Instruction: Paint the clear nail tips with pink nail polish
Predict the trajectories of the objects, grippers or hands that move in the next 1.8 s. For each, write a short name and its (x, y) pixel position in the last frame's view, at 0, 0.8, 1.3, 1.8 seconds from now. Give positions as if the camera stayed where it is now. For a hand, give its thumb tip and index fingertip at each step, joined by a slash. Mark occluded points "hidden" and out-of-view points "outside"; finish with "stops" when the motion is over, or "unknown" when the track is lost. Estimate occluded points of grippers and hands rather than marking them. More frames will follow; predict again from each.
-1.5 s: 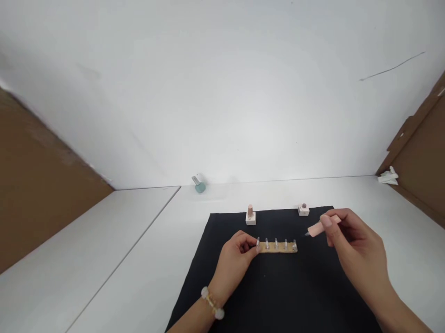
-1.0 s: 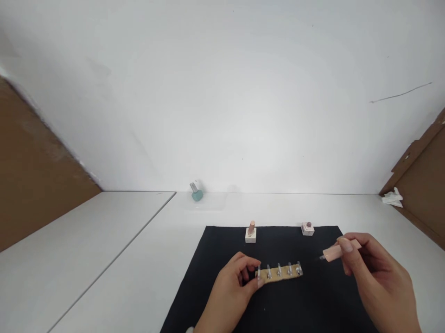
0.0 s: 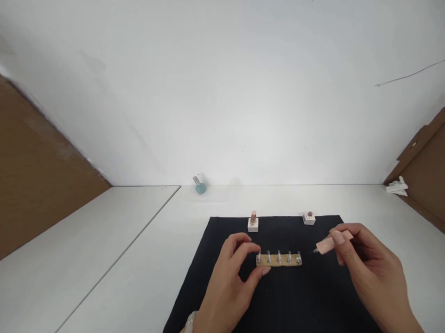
wooden nail tip display stand: (280, 260) (279, 260) (283, 263) (286, 269)
clear nail tip on metal holder: (280, 256) (280, 256) (280, 256) (285, 265)
left hand: (259, 263)/(260, 254) (274, 279)/(276, 261) (277, 275)/(280, 260) (279, 276)/(285, 262)

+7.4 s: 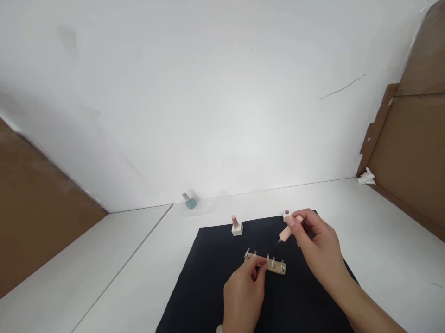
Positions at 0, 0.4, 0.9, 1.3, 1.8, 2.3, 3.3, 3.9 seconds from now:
wooden nail tip display stand: (266, 264) (266, 264) (266, 264) (266, 264) (266, 264) (266, 264) (266, 264) (275, 261)
clear nail tip on metal holder: (273, 262) (273, 262) (273, 262) (273, 262) (273, 262) (277, 260) (281, 265) (281, 267)
left hand: (261, 264)/(268, 268) (259, 264)/(266, 267) (259, 263)/(267, 268) (260, 279)/(266, 280) (268, 273)/(275, 262) (271, 271)/(277, 259) (273, 272)/(285, 274) (275, 274)/(285, 276)

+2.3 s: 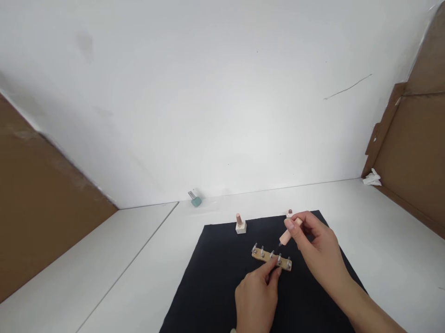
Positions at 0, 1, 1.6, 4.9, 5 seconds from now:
clear nail tip on metal holder: (280, 259) (284, 264) (284, 266) (280, 277) (283, 275)
left hand: (273, 270)/(280, 258) (276, 270)/(287, 273) (278, 272)/(288, 275) (280, 278)/(282, 284) (282, 276)/(286, 280)

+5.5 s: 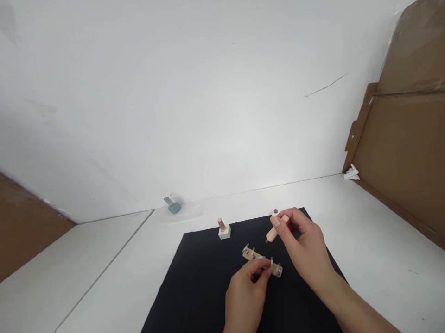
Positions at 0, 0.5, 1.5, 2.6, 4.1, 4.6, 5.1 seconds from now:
left hand: (267, 267)/(273, 266) (265, 267)/(275, 264) (265, 271)/(275, 266) (265, 269)/(278, 264) (259, 269)/(264, 259) (258, 266)/(266, 263) (258, 266)/(265, 264)

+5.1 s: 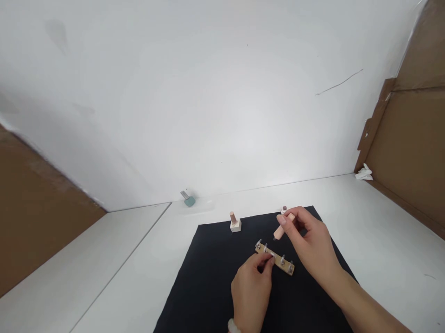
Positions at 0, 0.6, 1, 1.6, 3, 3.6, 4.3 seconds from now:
pink nail polish brush cap: (282, 228) (289, 222) (287, 223) (286, 225) stops
left hand: (266, 258)/(273, 257) (265, 263)/(272, 264) (266, 260)/(270, 254) (266, 259)/(273, 260) (266, 263)/(269, 266) (266, 264)/(269, 265) (266, 261)/(274, 262)
right hand: (280, 215)/(282, 227) (286, 207)/(289, 224) (284, 209)/(287, 224) (281, 211)/(285, 225) stops

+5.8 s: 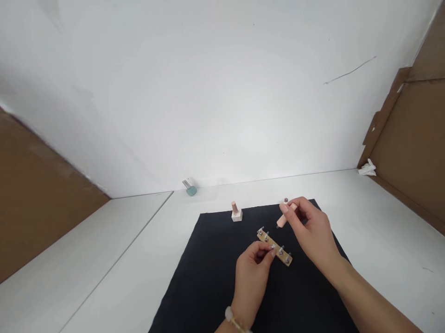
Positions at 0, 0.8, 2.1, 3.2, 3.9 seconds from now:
left hand: (277, 248)/(276, 251) (272, 244)/(275, 253) (268, 248)/(273, 252) (270, 249)/(275, 250) (259, 246)/(261, 230)
right hand: (282, 204)/(284, 217) (283, 205)/(285, 218) (275, 216)/(282, 229) (279, 210)/(286, 222) (278, 208)/(284, 220)

